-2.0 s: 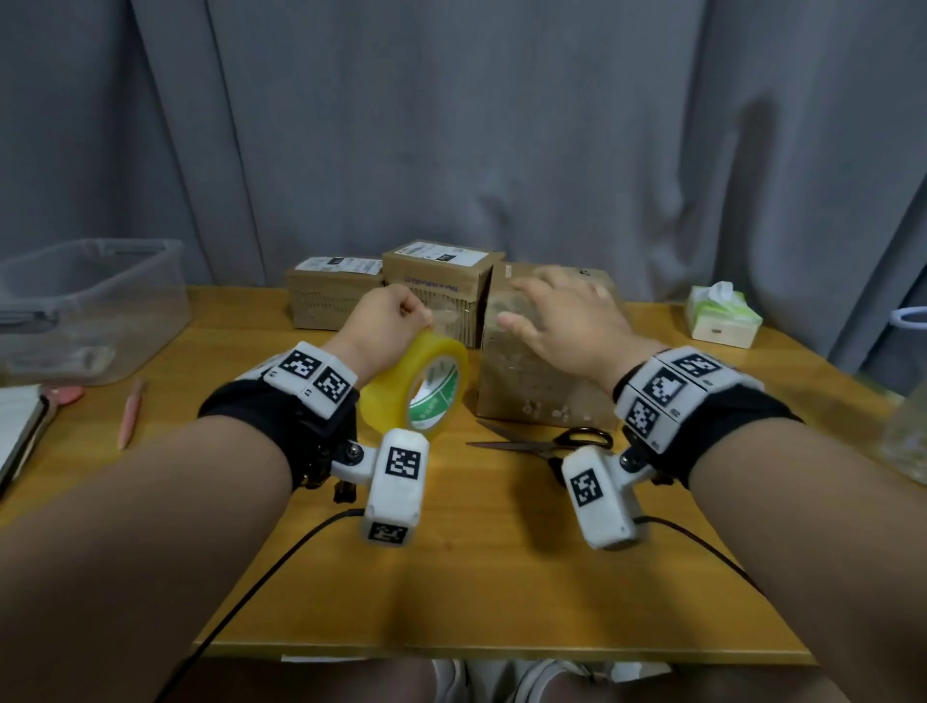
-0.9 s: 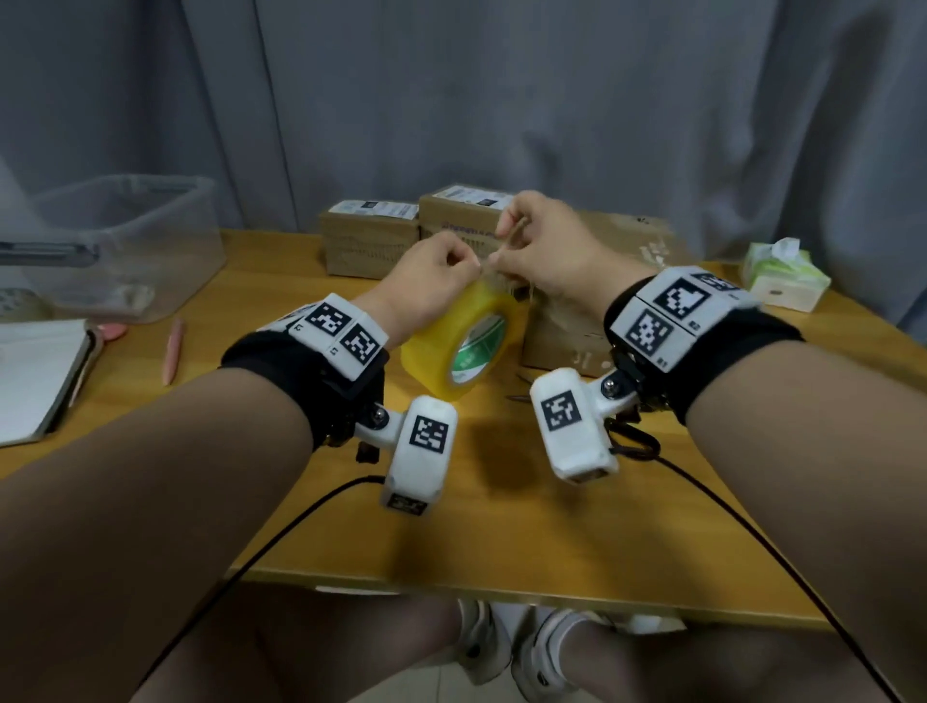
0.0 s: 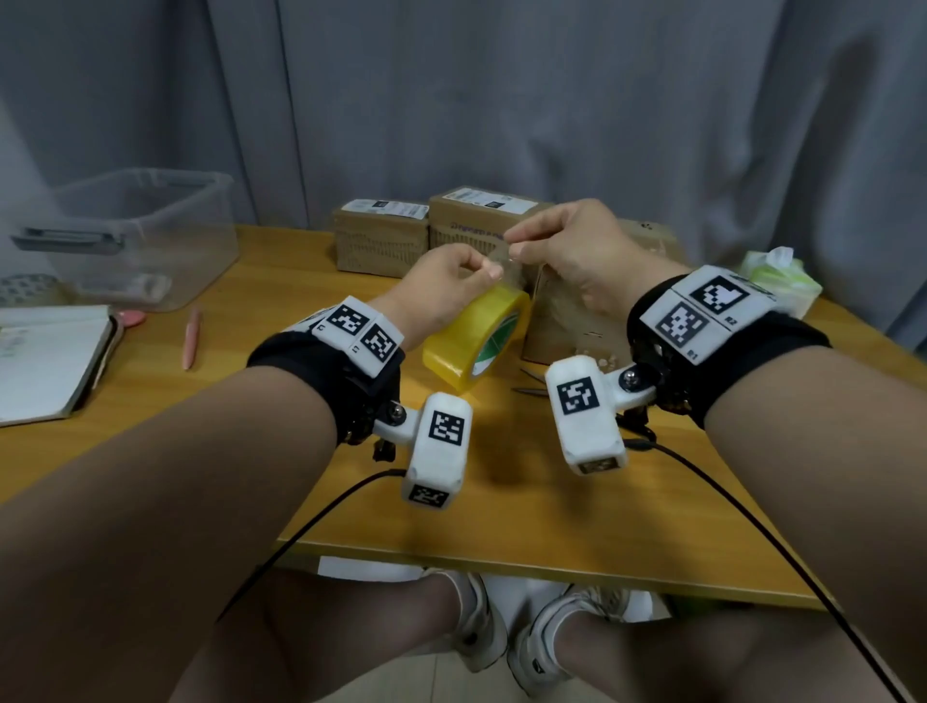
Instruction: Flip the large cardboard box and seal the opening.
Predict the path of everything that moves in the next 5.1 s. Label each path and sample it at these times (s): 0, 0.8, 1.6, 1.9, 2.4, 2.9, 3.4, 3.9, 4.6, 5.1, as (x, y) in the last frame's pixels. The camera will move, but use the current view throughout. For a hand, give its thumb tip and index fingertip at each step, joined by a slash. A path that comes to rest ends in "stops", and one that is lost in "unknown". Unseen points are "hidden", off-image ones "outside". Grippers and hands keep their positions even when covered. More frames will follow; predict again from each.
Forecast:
large cardboard box: (594, 300) (594, 300) (609, 295) (613, 292) (616, 295) (625, 301) (650, 312) (654, 316) (647, 308) (622, 320)
yellow packing tape roll: (475, 336) (431, 320) (388, 307) stops
black-handled scissors: (547, 391) (547, 391) (547, 391) (547, 391) (547, 391) (547, 391) (693, 403) (855, 292) (753, 291) (767, 358)
left hand: (502, 262)/(493, 274) (471, 271)/(460, 271) (556, 258)/(558, 239) (608, 268)/(608, 253) (616, 264)/(606, 261) (644, 269)/(635, 264) (671, 261)/(666, 261) (678, 253)/(669, 251) (678, 194)/(673, 201) (643, 247)/(628, 250)
right hand: (507, 251)/(505, 238) (551, 231)/(551, 232) (639, 260)/(614, 256) (654, 276)/(639, 262) (639, 249)/(640, 266) (646, 316)/(659, 326) (677, 426)/(675, 402) (724, 329)/(809, 353) (679, 323)/(765, 345) (736, 377)/(763, 399)

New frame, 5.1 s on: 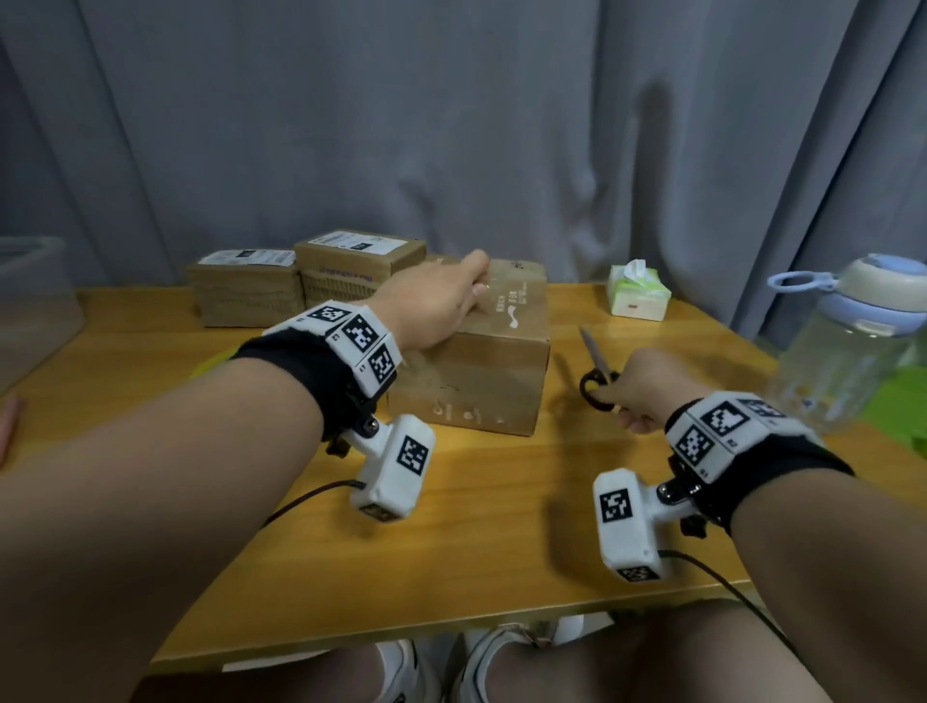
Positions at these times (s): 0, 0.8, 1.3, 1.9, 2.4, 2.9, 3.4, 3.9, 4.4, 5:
large cardboard box: (478, 351) (470, 346) (478, 342) (473, 356) (481, 358) (493, 357) (471, 342) (458, 338) stops
yellow packing tape roll: (226, 370) (226, 370) (226, 370) (226, 370) (226, 370) (226, 370) (226, 370) (226, 370) (226, 370) (261, 406)
black-handled scissors: (601, 371) (568, 422) stops
left hand: (485, 280)/(473, 284) (471, 294)/(462, 291) (483, 295)/(458, 292) (482, 311)/(448, 298) (471, 309)/(450, 297) (454, 309)/(441, 293) (436, 318)/(450, 332) (396, 271)/(414, 293) (417, 290)/(405, 300) (327, 346)/(296, 360)
right hand: (594, 388)/(617, 406) (602, 346)/(626, 331) (617, 378)/(614, 366) (570, 275)/(556, 281) (561, 298)/(556, 316) (516, 310)/(543, 297) (488, 297)/(506, 296) (477, 295)/(485, 290) (473, 295)/(477, 278) (410, 289)/(414, 290)

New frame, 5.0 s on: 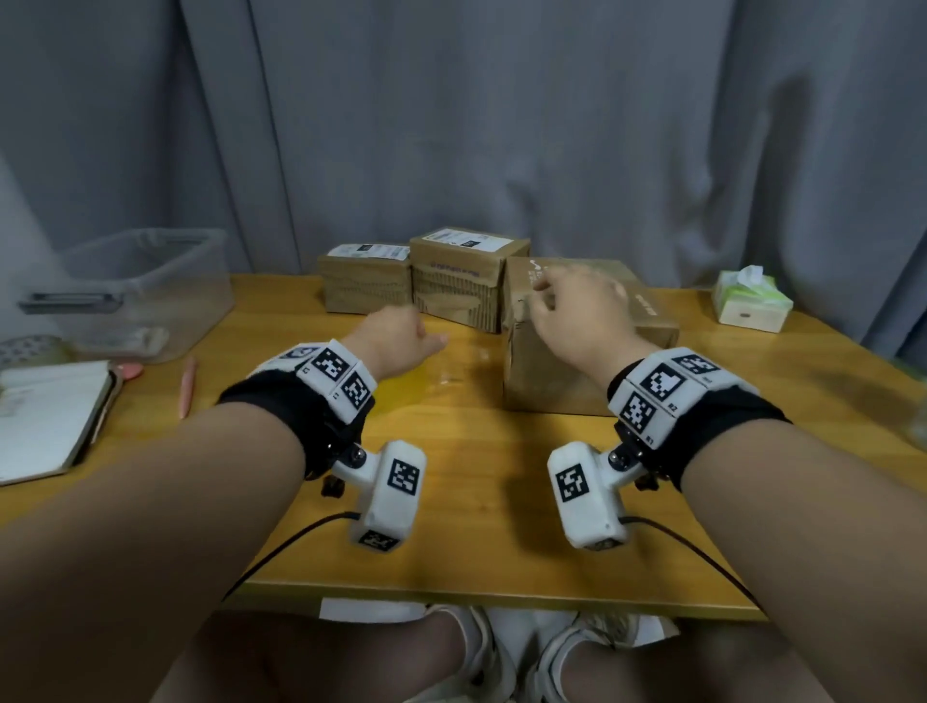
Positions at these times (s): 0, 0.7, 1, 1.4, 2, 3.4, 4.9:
yellow packing tape roll: (397, 381) (434, 261) (432, 256) (443, 266) (449, 309) (479, 334) (450, 371)
left hand: (449, 333)/(418, 344) (455, 243)/(442, 262) (472, 227)/(448, 249) (458, 222)/(444, 255) (503, 263)/(444, 284) (531, 295)/(487, 306) (502, 329)/(462, 334)
right hand: (533, 284)/(533, 285) (479, 223)/(505, 231) (492, 220)/(514, 219) (505, 241)/(509, 254) (572, 260)/(587, 276) (544, 289)/(540, 271) (531, 313)/(557, 279)

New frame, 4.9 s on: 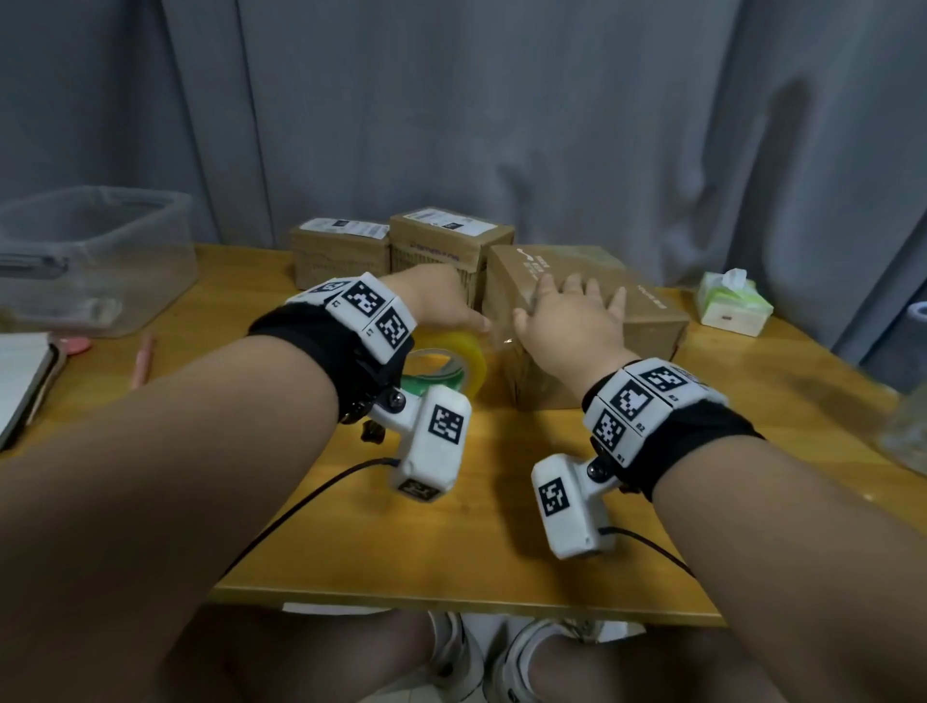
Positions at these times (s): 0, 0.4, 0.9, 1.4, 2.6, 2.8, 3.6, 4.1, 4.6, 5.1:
black-handled scissors: hidden hidden hidden hidden (717, 454) (716, 451) (736, 305) (556, 221) (482, 258) (581, 240)
left hand: (491, 321)/(450, 324) (483, 331)/(453, 329) (482, 310)/(451, 329) (477, 294)/(452, 325) (545, 329)/(530, 330) (535, 333)/(522, 332) (614, 369)/(622, 327) (364, 277)/(368, 284) (319, 379)/(326, 388) (413, 288)/(393, 307)
right hand: (522, 306)/(550, 272) (519, 302)/(551, 273) (525, 305)/(549, 273) (528, 304)/(552, 274) (678, 445)/(716, 451) (684, 447)/(710, 449) (694, 282)/(652, 295) (554, 205)/(517, 222) (468, 249)/(474, 256) (559, 256)/(572, 254)

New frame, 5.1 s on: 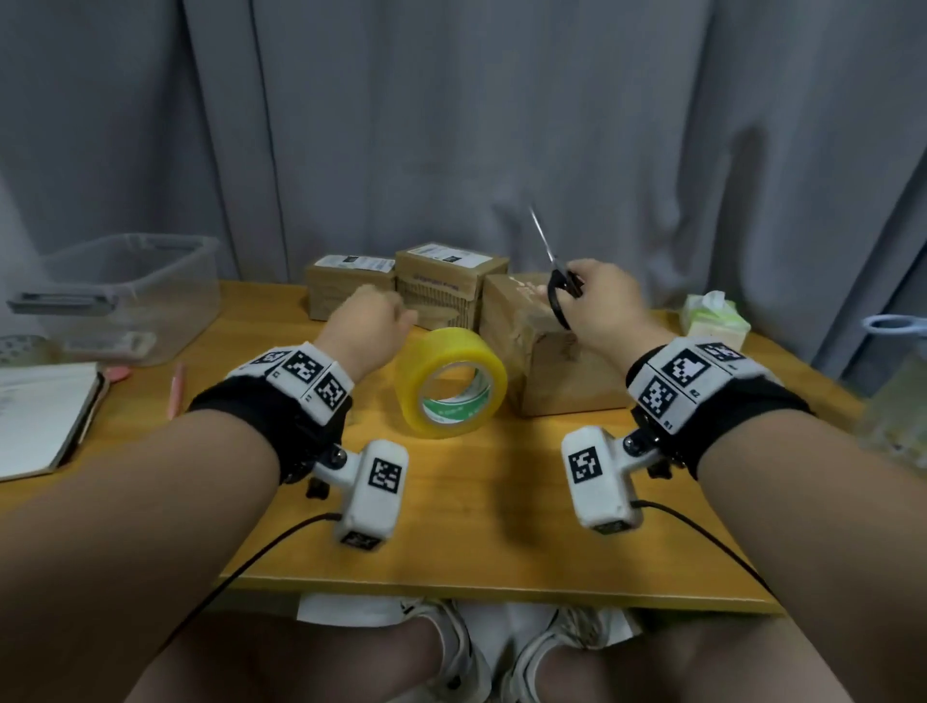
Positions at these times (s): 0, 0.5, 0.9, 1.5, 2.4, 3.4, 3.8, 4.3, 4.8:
yellow packing tape roll: (452, 383) (451, 385) (437, 388) (434, 387) (440, 387) (429, 392) (421, 396) (414, 390) (425, 390)
black-handled scissors: (556, 271) (534, 291) (532, 297) (543, 294) (538, 388) (557, 396) (546, 438) (558, 440) (558, 440)
left hand: (417, 314)/(400, 331) (493, 359)/(488, 337) (477, 357)/(477, 341) (487, 354)/(462, 361) (481, 349)/(468, 347) (467, 346)/(460, 349) (459, 339)/(454, 344) (457, 331)/(448, 332) (456, 318)/(453, 323)
right hand: (544, 283)/(556, 282) (529, 316)/(550, 293) (532, 322)/(551, 292) (520, 314)/(552, 292) (495, 368)/(519, 408) (518, 410)/(553, 416) (553, 443)/(562, 418) (526, 338)/(535, 292) (493, 317)/(513, 286)

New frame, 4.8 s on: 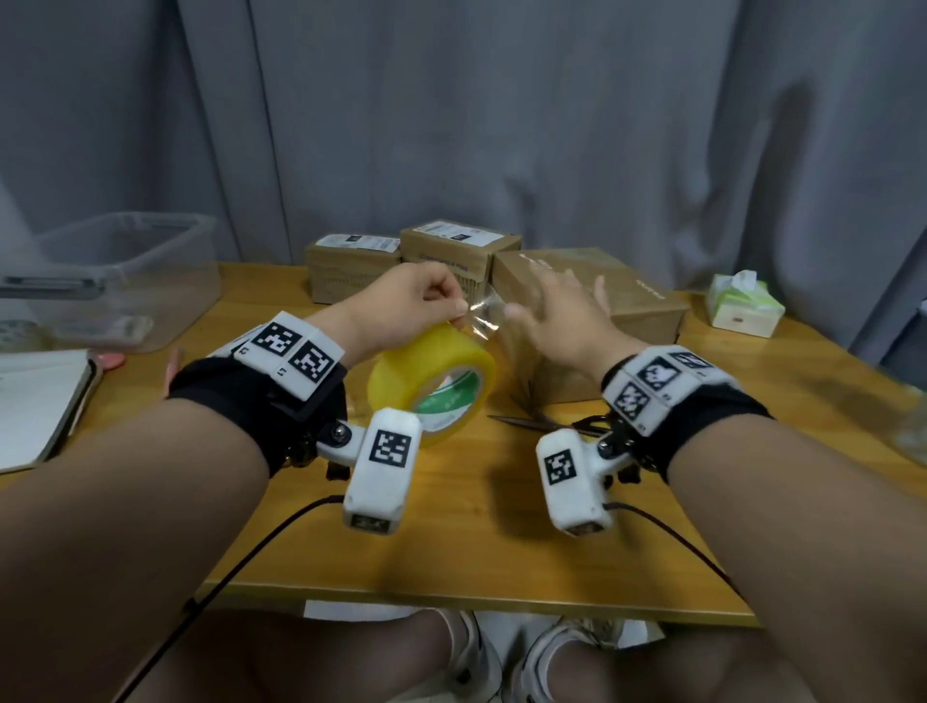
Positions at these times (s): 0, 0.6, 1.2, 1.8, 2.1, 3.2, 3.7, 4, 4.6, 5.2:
yellow packing tape roll: (432, 381) (560, 377) (590, 396) (592, 385) (588, 381) (570, 388) (477, 347) (468, 342) (442, 355) (442, 343)
left hand: (465, 302)/(462, 307) (566, 272)/(537, 234) (577, 272)/(572, 290) (560, 257)/(549, 266) (551, 265)/(545, 268) (544, 266)/(531, 285) (502, 288)/(508, 300) (491, 287)/(490, 300) (475, 292)/(452, 303) (484, 320)/(477, 299)
right hand: (506, 301)/(528, 266) (551, 256)/(564, 260) (556, 318)/(558, 330) (576, 314)/(587, 327) (573, 314)/(588, 323) (556, 314)/(566, 329) (570, 253)/(570, 271) (516, 269)/(507, 266) (503, 277)/(524, 261) (513, 275)/(532, 269)

